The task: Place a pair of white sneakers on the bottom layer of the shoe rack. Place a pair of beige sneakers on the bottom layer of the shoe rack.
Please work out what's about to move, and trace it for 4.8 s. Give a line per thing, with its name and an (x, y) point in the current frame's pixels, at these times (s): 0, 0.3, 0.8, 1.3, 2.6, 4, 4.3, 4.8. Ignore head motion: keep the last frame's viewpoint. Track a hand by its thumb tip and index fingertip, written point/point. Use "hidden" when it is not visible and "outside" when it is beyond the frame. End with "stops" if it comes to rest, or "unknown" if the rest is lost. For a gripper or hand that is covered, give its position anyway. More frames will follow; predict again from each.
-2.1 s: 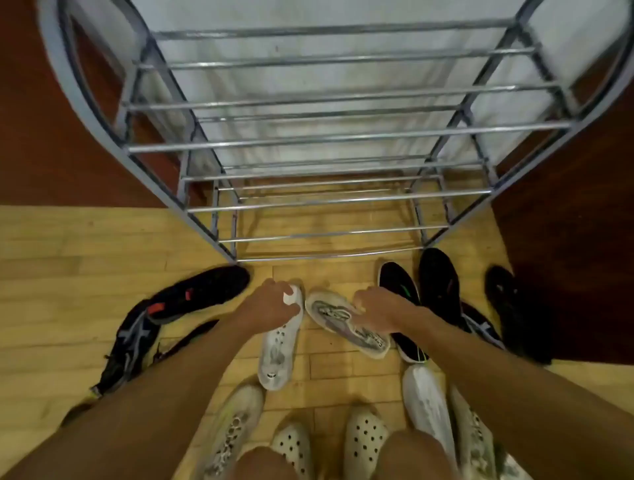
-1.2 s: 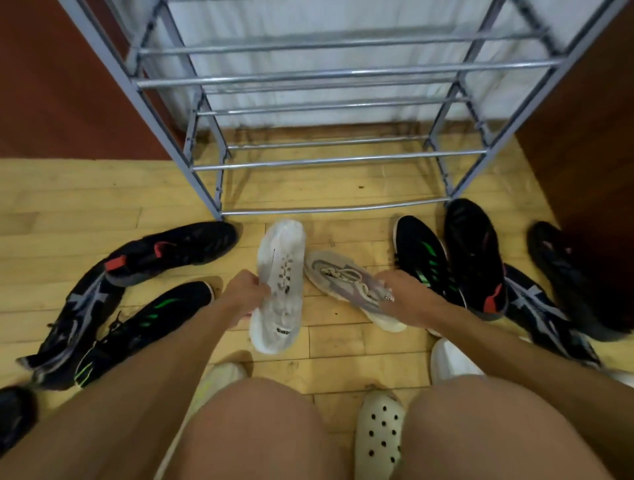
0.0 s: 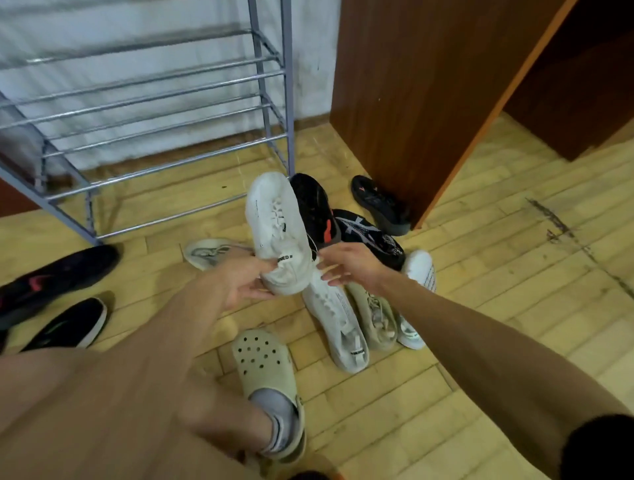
white sneaker with black label: (278, 233) (258, 242) (266, 255) (231, 223) (116, 198) (114, 206) stops
white sneaker with black label: (337, 322) (337, 322) (327, 322) (338, 240) (166, 191) (151, 192) stops
beige sneaker with grey panels: (216, 254) (216, 254) (216, 254) (216, 254) (216, 254) (216, 254) (216, 254) (213, 268)
left hand: (284, 268)/(281, 260) (267, 268)/(264, 264) (277, 276)/(266, 271) (239, 243)/(227, 241) (117, 217)/(108, 211) (132, 243)/(109, 246) (174, 267)/(172, 269) (146, 298)/(152, 291)
right hand: (321, 258)/(317, 263) (356, 347)/(366, 356) (338, 365)/(343, 361) (355, 257)/(362, 263) (167, 200)/(172, 201) (225, 232)/(229, 227) (253, 259)/(260, 257) (226, 270)/(230, 263)

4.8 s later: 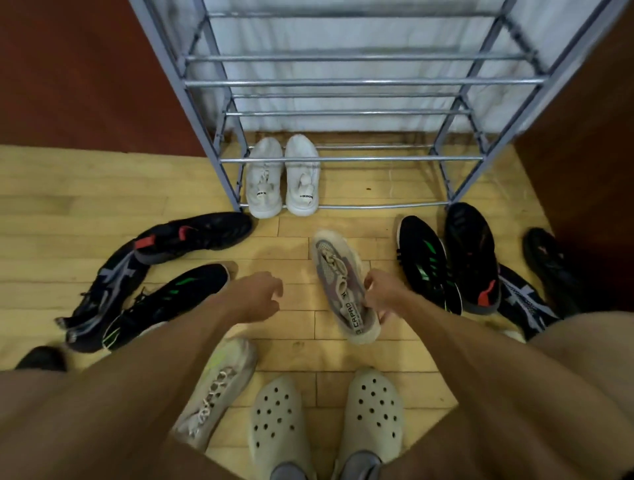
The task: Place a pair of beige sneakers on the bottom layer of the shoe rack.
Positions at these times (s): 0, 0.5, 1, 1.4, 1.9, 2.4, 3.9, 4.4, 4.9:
beige sneaker with grey panels: (345, 286) (231, 169) (63, 255) (189, 321) (198, 338) (206, 260) (425, 176) (423, 175) (419, 174)
beige sneaker with grey panels: (149, 367) (149, 367) (149, 367) (149, 367) (149, 388) (136, 337) (378, 175) (386, 175) (386, 169)
left hand: (277, 301)/(282, 293) (66, 248)/(79, 248) outside (82, 412)/(89, 417) (99, 445)/(91, 440) (78, 401)/(76, 416) (379, 195)/(370, 194) (389, 196)/(384, 197) (395, 206)/(391, 205)
right hand: (361, 297)/(365, 289) (261, 197)/(264, 188) (63, 300)/(76, 256) (186, 337)/(194, 325) (215, 380)/(216, 367) (244, 284)/(245, 266) (438, 203)/(437, 197) (437, 196)/(435, 194) (443, 227)/(449, 228)

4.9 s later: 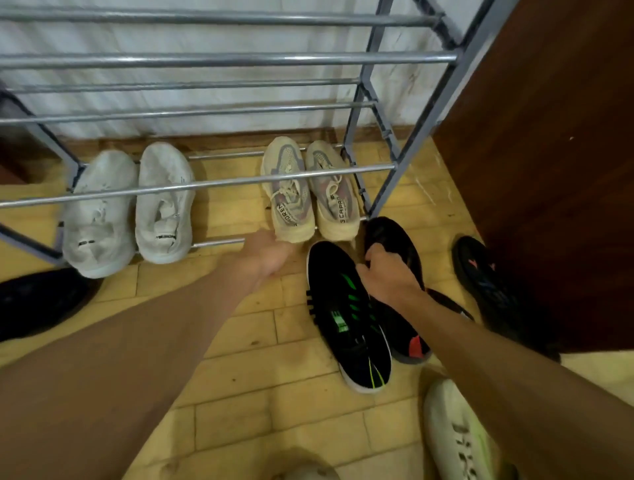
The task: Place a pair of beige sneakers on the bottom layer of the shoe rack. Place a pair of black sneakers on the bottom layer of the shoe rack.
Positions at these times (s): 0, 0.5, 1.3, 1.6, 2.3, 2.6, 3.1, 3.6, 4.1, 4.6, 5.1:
black sneaker with green stripes: (347, 315) (347, 315) (305, 324) (230, 309) outside outside outside outside outside (81, 300) (129, 142)
black sneaker with green stripes: outside outside outside outside outside outside outside outside outside outside (74, 160)
left hand: (292, 244)/(286, 244) (286, 368)/(287, 355) (160, 324)/(174, 305) outside unknown
right hand: (358, 264)/(368, 261) (361, 359)/(397, 338) (310, 365)/(303, 370) (288, 390)/(309, 393) unknown

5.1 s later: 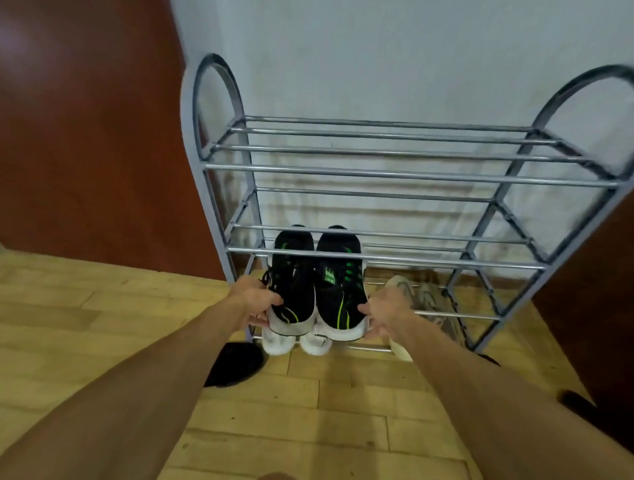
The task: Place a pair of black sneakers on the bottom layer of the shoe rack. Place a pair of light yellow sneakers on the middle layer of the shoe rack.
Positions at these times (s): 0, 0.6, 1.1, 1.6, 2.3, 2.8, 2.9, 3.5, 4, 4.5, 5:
black sneaker with green stripes: (340, 282) (332, 274) stops
light yellow sneaker: outside outside outside outside outside outside outside (200, 385) (607, 374) outside outside
left hand: (283, 304)/(278, 299) (281, 288)/(280, 286) (277, 289)/(276, 291) (123, 414)/(142, 408) outside outside outside (171, 459)/(183, 433) outside outside outside
right hand: (360, 307)/(363, 304) (350, 298)/(345, 299) (345, 306)/(344, 305) (200, 413)/(218, 422) outside outside outside (194, 442)/(215, 430) outside/(630, 476) outside outside

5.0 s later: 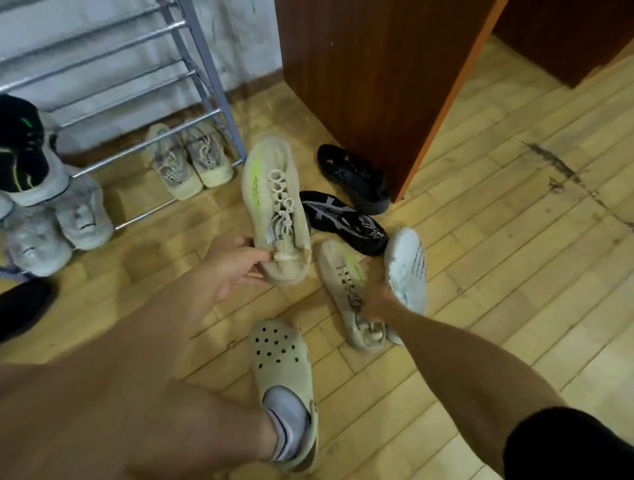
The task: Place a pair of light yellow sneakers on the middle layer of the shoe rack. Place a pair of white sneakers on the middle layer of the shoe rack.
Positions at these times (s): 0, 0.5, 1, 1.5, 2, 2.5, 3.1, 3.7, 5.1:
light yellow sneaker: (276, 210) (265, 198) (55, 61) (37, 205) (94, 128) (119, 108) stops
light yellow sneaker: (351, 294) (337, 294) (191, 134) (127, 181) (148, 114) (160, 93) (163, 91) (169, 94) (169, 94)
left hand: (274, 261)/(271, 250) (264, 245)/(260, 233) (52, 148)/(52, 134) (24, 250)/(21, 247) (90, 149)/(90, 149) (122, 124)/(113, 117) (120, 124)/(125, 120) outside outside
right hand: (362, 316)/(368, 310) (347, 306)/(366, 269) (208, 154)/(220, 163) (147, 196)/(161, 186) (156, 116)/(164, 119) (172, 98)/(164, 92) (180, 98)/(187, 85) (55, 185)/(74, 188) outside

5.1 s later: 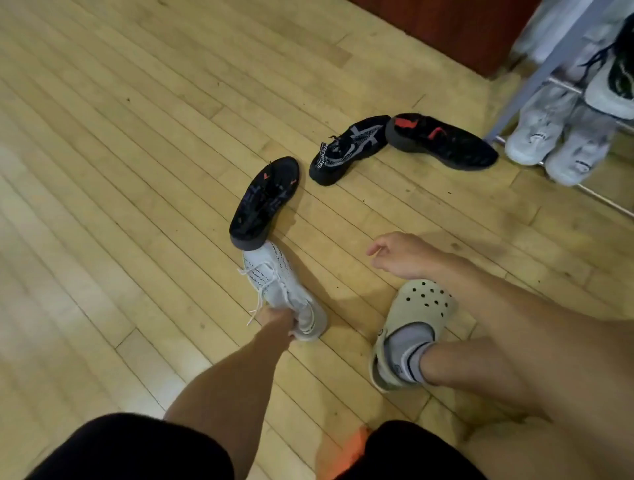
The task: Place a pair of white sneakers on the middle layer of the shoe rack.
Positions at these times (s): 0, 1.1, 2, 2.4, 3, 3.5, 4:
white sneaker with green label: (283, 290) outside hidden outside outside outside outside
left hand: (294, 317)/(295, 320) outside outside outside outside outside outside
right hand: (371, 260)/(365, 254) outside unknown

